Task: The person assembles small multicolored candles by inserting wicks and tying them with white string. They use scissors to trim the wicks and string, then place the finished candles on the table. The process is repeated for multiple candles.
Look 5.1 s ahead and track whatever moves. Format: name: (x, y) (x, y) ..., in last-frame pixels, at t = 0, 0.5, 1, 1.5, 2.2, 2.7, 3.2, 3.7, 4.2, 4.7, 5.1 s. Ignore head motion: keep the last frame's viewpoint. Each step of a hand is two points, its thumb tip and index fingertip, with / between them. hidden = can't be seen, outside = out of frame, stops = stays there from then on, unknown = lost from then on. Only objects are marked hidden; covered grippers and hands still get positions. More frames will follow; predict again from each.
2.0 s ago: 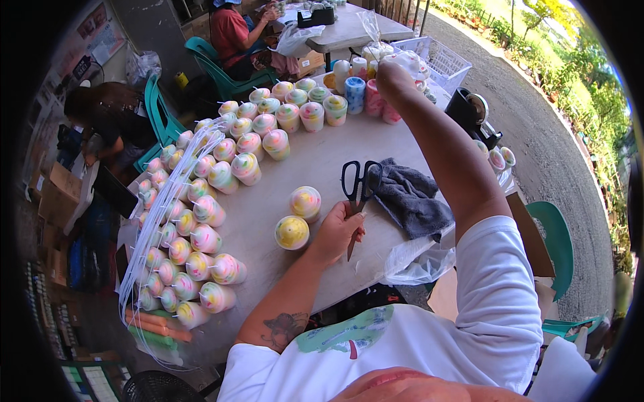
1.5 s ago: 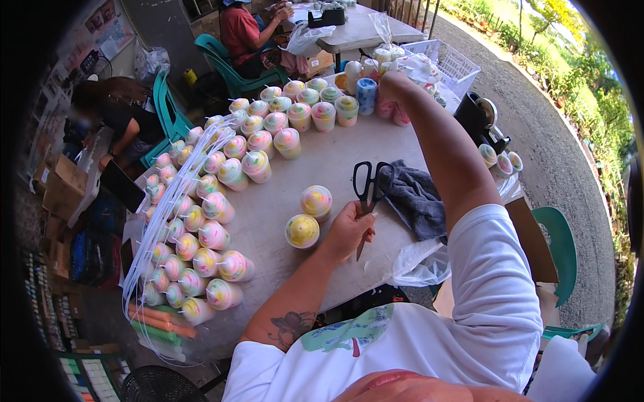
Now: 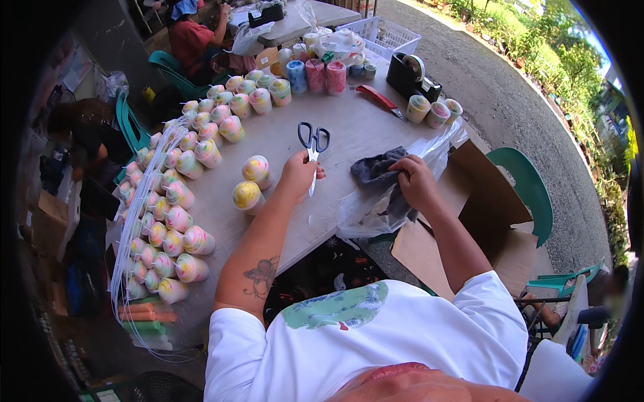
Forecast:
black-handled scissors: (313, 152) (315, 119) stops
dark gray cloth: (384, 176) (378, 168) (390, 160) (361, 146) (293, 151) (380, 168) (402, 146) stops
pastel candle with yellow top: (249, 197) (249, 197) (249, 197) (224, 217) (188, 248) (239, 216) (262, 187) stops
pastel candle with pink and yellow swirl top: (258, 172) (258, 172) (258, 172) (264, 166) (182, 207) (238, 182) (289, 175) stops
long white wick string: hidden hidden hidden hidden hidden hidden hidden hidden hidden (123, 246) (54, 255)
left hand: (316, 160)/(318, 154) (363, 116)/(351, 108) (401, 216)/(390, 174) (276, 179)/(255, 153) (183, 210)/(171, 188) (242, 188)/(229, 166) (276, 193)/(266, 150) (269, 261)/(261, 244) (148, 223)/(144, 215) (140, 237)/(136, 237) (50, 247)/(49, 247)
right hand: (400, 175)/(389, 163) (367, 153)/(366, 147) (376, 126)/(386, 127) (366, 143)/(366, 121) (282, 129)/(274, 119) (363, 177)/(348, 172) (362, 145)/(359, 129) (324, 139)/(321, 130) (386, 186)/(388, 167) (383, 192)/(387, 167) (379, 192)/(384, 165)

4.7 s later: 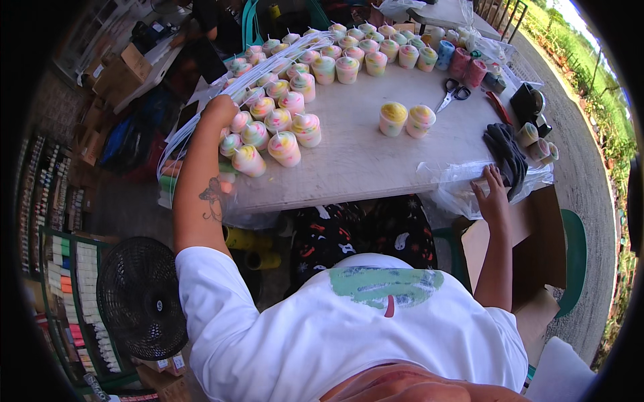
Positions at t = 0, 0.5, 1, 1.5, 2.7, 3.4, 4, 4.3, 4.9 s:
dark gray cloth: (505, 154) (505, 154) (505, 154) (505, 154) (505, 154) (493, 148) (471, 132) (498, 138) (498, 138)
pastel candle with pink and yellow swirl top: (420, 121) (420, 121) (420, 121) (420, 121) (420, 121) (448, 119) (449, 159) (399, 158) (369, 155)
long white wick string: (214, 104) (147, 59) outside (382, 86) (445, 165) (450, 226) (450, 226) (450, 226) (436, 227)
left hand: (235, 107)/(229, 106) (141, 59)/(137, 62) outside (131, 9)/outside (415, 167)/(416, 148) (448, 99)/(443, 107) (452, 141)/(451, 140) (405, 140)/(396, 135) (385, 214)/(384, 192)
right hand: (475, 184)/(487, 166) (475, 181)/(488, 162) (384, 188)/(397, 135) (491, 194)/(478, 200) (437, 171)/(434, 161) (490, 143)/(496, 141) (476, 108)/(489, 107) (448, 180)/(452, 172) (397, 232)/(394, 226)

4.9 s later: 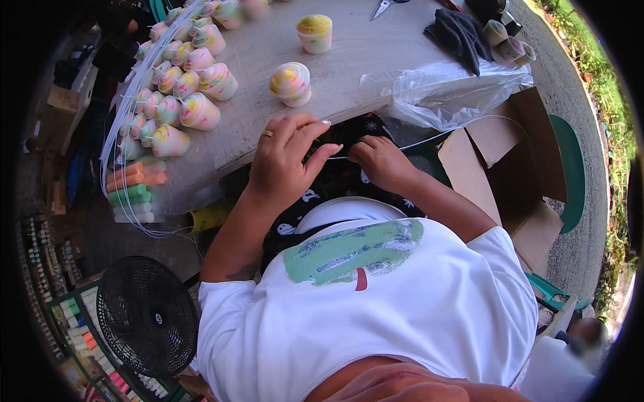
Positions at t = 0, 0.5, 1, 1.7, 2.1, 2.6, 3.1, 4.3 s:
pastel candle with yellow top: (315, 33) (315, 33) (315, 33) (315, 33) (315, 33) (315, 33) (315, 33) (306, 92)
pastel candle with pink and yellow swirl top: (291, 84) (291, 84) (291, 84) (291, 84) (289, 78) (284, 95) (287, 96) (258, 59)
long white wick string: (404, 148) (407, 148) (377, 141) (374, 155) (383, 120) (362, 118) (360, 119) (383, 105)
left hand: (330, 148)/(320, 121) (315, 179)/(308, 174) (299, 138)/(310, 130) (323, 165)/(314, 159) (288, 78)/(273, 66) (250, 90)/(279, 82) (254, 90)/(281, 82) (266, 74)/(307, 77)
right hand: (359, 163)/(354, 157) (359, 168)/(355, 162) (384, 146)/(381, 140) (383, 157)/(378, 151) (387, 129)/(385, 119) (373, 126)/(367, 116) (372, 129)/(366, 117) (392, 116)/(389, 104)

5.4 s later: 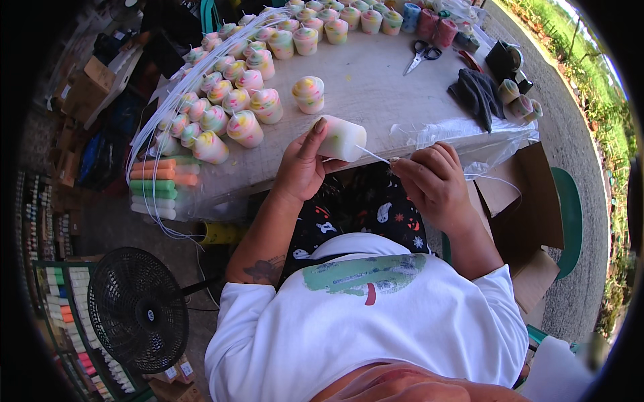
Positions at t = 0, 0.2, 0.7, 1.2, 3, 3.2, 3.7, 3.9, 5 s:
pastel candle with yellow top: (340, 139) (352, 143) (358, 145) (377, 158) (352, 195) stops
long white wick string: (396, 165) (388, 160) (388, 162) (339, 143) (366, 178) (365, 176) (369, 184) (370, 183) (368, 176)
left hand: (316, 120)/(339, 125) (336, 125)/(351, 130) (359, 142)/(350, 128) (346, 142)/(355, 126) (366, 222)/(358, 179) (365, 217)/(353, 177) (366, 217)/(352, 176) (368, 213)/(353, 172) (366, 210)/(350, 172)
right hand: (404, 179)/(398, 164) (397, 174)/(390, 159) (395, 170)/(395, 162) (376, 184)/(388, 138) (376, 200)/(366, 170) (380, 185)/(369, 175) (377, 186)/(374, 184) (376, 185)/(372, 185) (374, 182)/(370, 176)

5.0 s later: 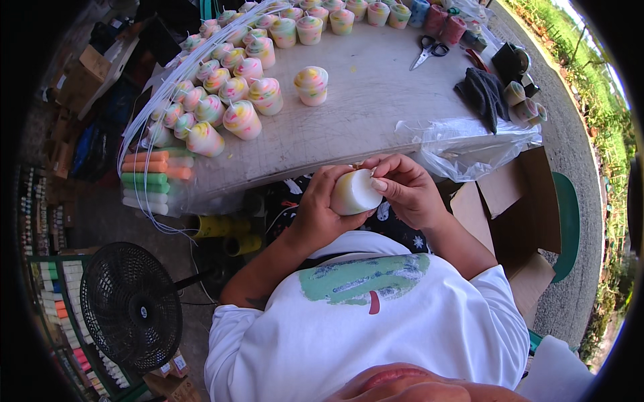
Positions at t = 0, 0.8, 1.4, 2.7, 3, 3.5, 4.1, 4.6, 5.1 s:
pastel candle with yellow top: (355, 192) (353, 193) (354, 193) (356, 195) (357, 199) (361, 208) (363, 211) stops
long white wick string: (372, 175) (377, 190) (372, 187) (372, 186) (374, 191) (378, 202) stops
left hand: (368, 209)/(353, 170) (359, 209)/(349, 168) (362, 210)/(351, 170) (369, 223)/(361, 187) (371, 226)/(359, 186) (372, 239)/(367, 194) (373, 241)/(368, 197) (372, 246)/(377, 205) (372, 247)/(380, 210)
right hand: (380, 181)/(375, 175) (379, 187)/(380, 185) (380, 188)/(375, 185) (380, 190)/(377, 182) (383, 194)/(382, 189) (388, 205)/(384, 200) (387, 207)/(382, 202) (391, 211)/(391, 207) (385, 207)/(387, 203)

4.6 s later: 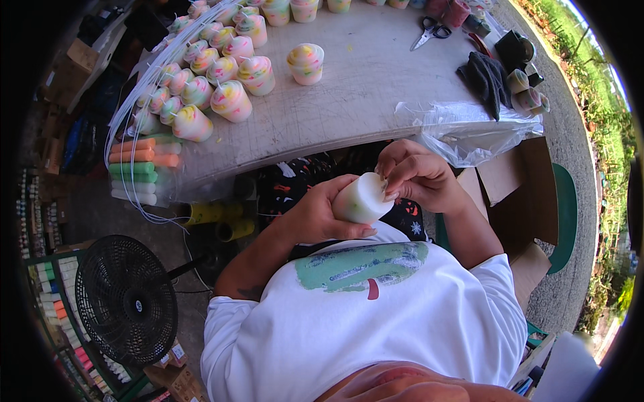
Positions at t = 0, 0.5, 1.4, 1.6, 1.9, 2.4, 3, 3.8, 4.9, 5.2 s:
black-handled scissors: (428, 34) (428, 34) (428, 34) (429, 34) (408, 50) (414, 60) (437, 76) (508, 133) (494, 110) (407, 91)
pastel candle with yellow top: (362, 199) (364, 201) (346, 178) (318, 149) (309, 141) (322, 142) (336, 151) (341, 153) (344, 154) (330, 143)
long white wick string: (382, 188) (382, 190) (358, 173) (324, 138) (314, 130) (331, 135) (347, 145) (352, 147) (354, 147) (342, 130)
left hand: (371, 235)/(375, 190) (370, 235)/(379, 196) (357, 206)/(350, 161) (339, 176)/(324, 136) (330, 161)/(314, 126) (337, 163)/(321, 125) (352, 170)/(332, 135) (358, 166)/(343, 126) (359, 170)/(344, 132) (351, 164)/(327, 132)
right hand: (391, 199)/(391, 194) (385, 194)/(387, 190) (403, 80)/(388, 76) (436, 37)/(426, 29) (421, 59)/(411, 48) (433, 68)/(434, 63) (431, 110)/(415, 95) (442, 173)/(436, 130) (437, 151)/(421, 121) (419, 121)/(415, 106)

